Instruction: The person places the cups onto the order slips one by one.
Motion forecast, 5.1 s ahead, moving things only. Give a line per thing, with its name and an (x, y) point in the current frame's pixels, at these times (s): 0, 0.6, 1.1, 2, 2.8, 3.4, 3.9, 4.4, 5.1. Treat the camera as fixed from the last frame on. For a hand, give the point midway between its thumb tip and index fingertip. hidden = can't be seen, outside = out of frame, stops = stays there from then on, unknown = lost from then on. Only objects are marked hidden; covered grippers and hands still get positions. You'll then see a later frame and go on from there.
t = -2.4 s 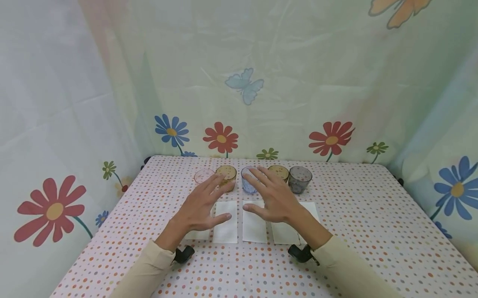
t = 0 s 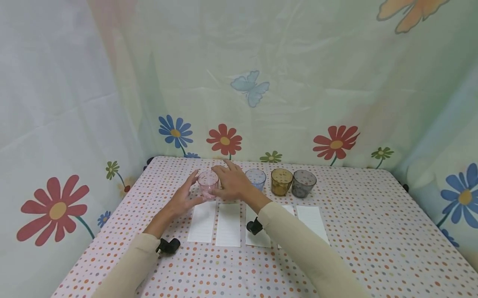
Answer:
pink glass cup: (208, 185) (208, 184) (208, 184) (207, 186) (202, 202) (202, 206) stops
left hand: (212, 183) (212, 182) (210, 182) (204, 185) (205, 189) (203, 192) (204, 193) (208, 197) (215, 204)
right hand: (221, 179) (218, 178) (216, 179) (214, 183) (210, 197) (210, 203) (210, 205) (215, 194) (224, 174)

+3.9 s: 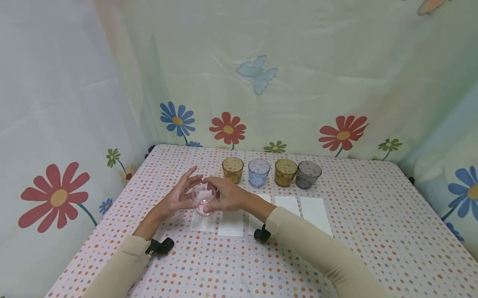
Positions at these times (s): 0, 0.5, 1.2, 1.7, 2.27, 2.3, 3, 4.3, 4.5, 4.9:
left hand: (207, 184) (211, 188) (218, 195) stops
right hand: (213, 196) (218, 185) (228, 165) (234, 161) (233, 163) (234, 163) (237, 164) stops

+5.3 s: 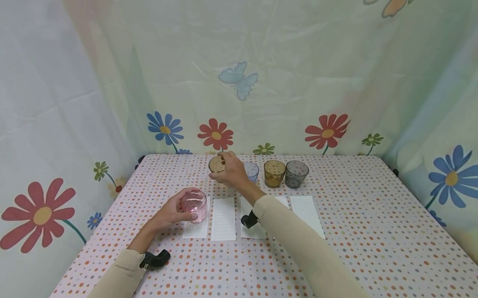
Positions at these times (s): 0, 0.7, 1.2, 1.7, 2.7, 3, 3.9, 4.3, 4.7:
amber glass cup: (219, 169) (218, 173) (220, 178) (224, 183) (227, 191) (225, 196) (222, 206) stops
right hand: (224, 165) (221, 168) (225, 173) (230, 177) (233, 187) (231, 192) (226, 204) stops

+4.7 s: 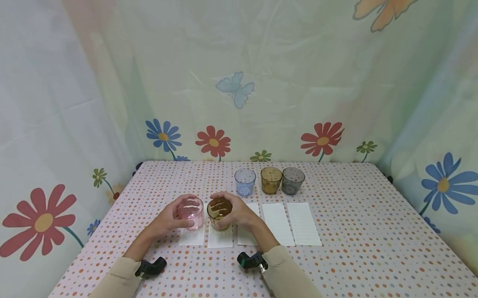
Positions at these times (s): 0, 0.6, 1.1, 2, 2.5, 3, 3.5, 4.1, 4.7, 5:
right hand: (223, 211) (228, 198) (231, 190) (252, 170) (258, 167) (257, 168) (255, 170) (255, 172) (257, 176) (256, 177)

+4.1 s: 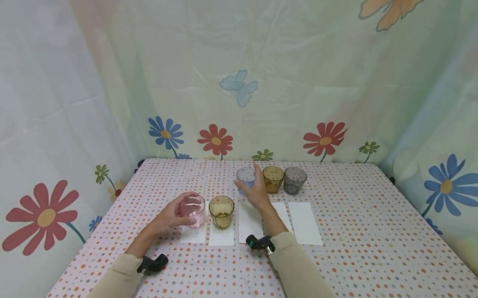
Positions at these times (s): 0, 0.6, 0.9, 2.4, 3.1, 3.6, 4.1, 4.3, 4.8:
blue glass cup: (246, 180) (247, 181) (247, 181) (250, 182) (248, 185) (249, 192) (251, 197) (251, 199) (251, 204)
right hand: (256, 171) (258, 175) (258, 176) (262, 175) (259, 179) (259, 188) (261, 195) (261, 197) (261, 202)

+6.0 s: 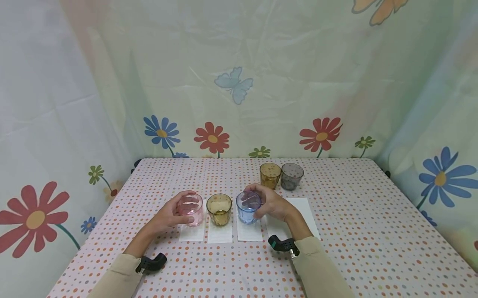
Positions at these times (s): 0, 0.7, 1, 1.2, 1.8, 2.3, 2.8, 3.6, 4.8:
right hand: (260, 205) (266, 194) (261, 181) (261, 174) (271, 167) (278, 168) (282, 164) (275, 164) (274, 169)

